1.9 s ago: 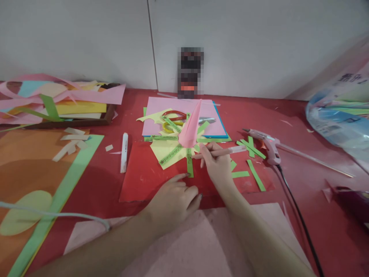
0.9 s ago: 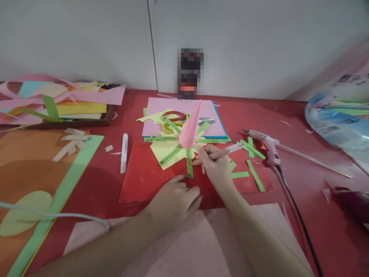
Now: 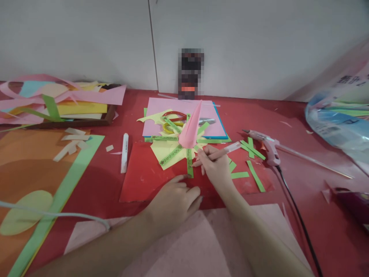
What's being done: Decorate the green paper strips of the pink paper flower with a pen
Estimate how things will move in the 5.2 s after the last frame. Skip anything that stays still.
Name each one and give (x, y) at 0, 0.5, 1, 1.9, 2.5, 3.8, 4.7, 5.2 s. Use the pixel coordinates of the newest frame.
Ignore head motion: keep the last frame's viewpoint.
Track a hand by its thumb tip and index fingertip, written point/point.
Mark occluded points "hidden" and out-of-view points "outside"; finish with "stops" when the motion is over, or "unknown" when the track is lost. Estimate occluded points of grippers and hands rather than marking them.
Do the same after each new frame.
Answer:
pink pen with clear cap: (217, 155) (219, 155) (225, 166) (220, 168) stops
right hand: (199, 150)/(206, 164) (204, 147)/(205, 161) (211, 153)/(205, 170) (198, 160)/(206, 172) stops

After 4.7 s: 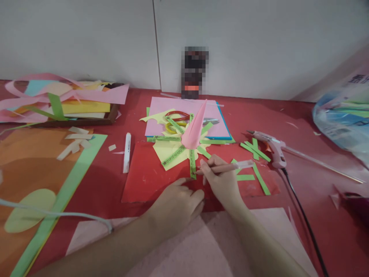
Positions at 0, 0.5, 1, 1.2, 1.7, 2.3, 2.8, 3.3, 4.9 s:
pink pen with clear cap: (225, 168) (225, 168) (226, 167) (225, 168) (224, 168) (242, 162) (237, 166) (225, 168) (251, 162)
left hand: (201, 198)/(196, 208) (201, 199)/(195, 208) (201, 199)/(195, 208) (201, 198)/(195, 208) (202, 199)/(195, 208) (204, 199)/(197, 208) (209, 205)/(199, 211) (205, 200)/(197, 209) (205, 197)/(205, 202)
right hand: (201, 160)/(209, 173) (201, 160)/(209, 173) (202, 160)/(211, 173) (201, 161)/(209, 173) (202, 161)/(210, 174) (221, 151)/(224, 165) (212, 156)/(217, 170) (202, 159)/(212, 172) (241, 145)/(235, 145)

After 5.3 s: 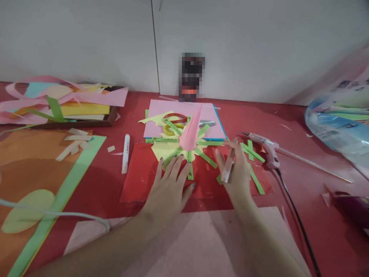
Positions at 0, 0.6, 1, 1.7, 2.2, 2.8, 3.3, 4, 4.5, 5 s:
pink pen with clear cap: (229, 162) (226, 162) (231, 163) (227, 164) (225, 166) (225, 166) (225, 167) (226, 168) (227, 166) (241, 176)
left hand: (190, 182)/(190, 165) (198, 191)/(202, 174) (197, 190)/(199, 172) (194, 184)/(194, 169) (192, 184)/(194, 169) (191, 182)/(193, 167) (191, 181)/(192, 167) (189, 180)/(189, 164) (189, 180)/(190, 165) (192, 187)/(196, 170)
right hand: (218, 152)/(222, 145) (218, 151)/(218, 148) (219, 150)/(222, 148) (216, 150)/(216, 148) (212, 154)/(212, 149) (212, 155)/(212, 150) (213, 154)/(212, 150) (213, 154)/(212, 149) (215, 152)/(213, 152) (222, 152)/(212, 153)

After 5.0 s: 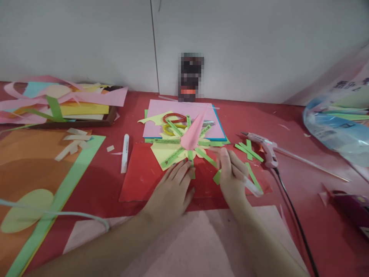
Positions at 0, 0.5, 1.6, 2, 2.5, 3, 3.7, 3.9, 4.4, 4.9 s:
pink pen with clear cap: (240, 175) (217, 163) (217, 164) (218, 163) (217, 164) (219, 164) stops
left hand: (191, 187)/(195, 170) (196, 192)/(196, 172) (197, 196)/(196, 173) (198, 197)/(196, 173) unknown
right hand: (221, 151)/(211, 153) (201, 154)/(205, 158) (201, 154)/(204, 160) (202, 153)/(207, 161) (201, 154)/(205, 162) (201, 154)/(207, 163) (208, 150)/(210, 161) (203, 152)/(210, 162) stops

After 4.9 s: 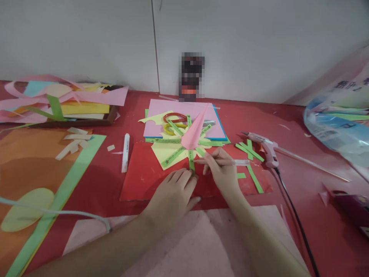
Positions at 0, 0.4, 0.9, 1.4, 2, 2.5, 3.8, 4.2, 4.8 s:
pink pen with clear cap: (222, 162) (224, 160) (222, 163) (222, 163) (224, 161) (222, 164) (230, 168) (223, 170) (222, 170)
left hand: (197, 195)/(197, 180) (197, 194)/(196, 180) (196, 194)/(196, 181) (196, 194)/(197, 181) (194, 195)/(197, 182) (192, 194)/(195, 185) (189, 194)/(195, 187) stops
right hand: (205, 152)/(212, 162) (212, 149)/(208, 160) (202, 153)/(209, 165) (202, 155)/(209, 167) (209, 150)/(209, 165) (201, 154)/(208, 168) (209, 155)/(209, 169) (199, 161)/(207, 175) (199, 162)/(206, 176)

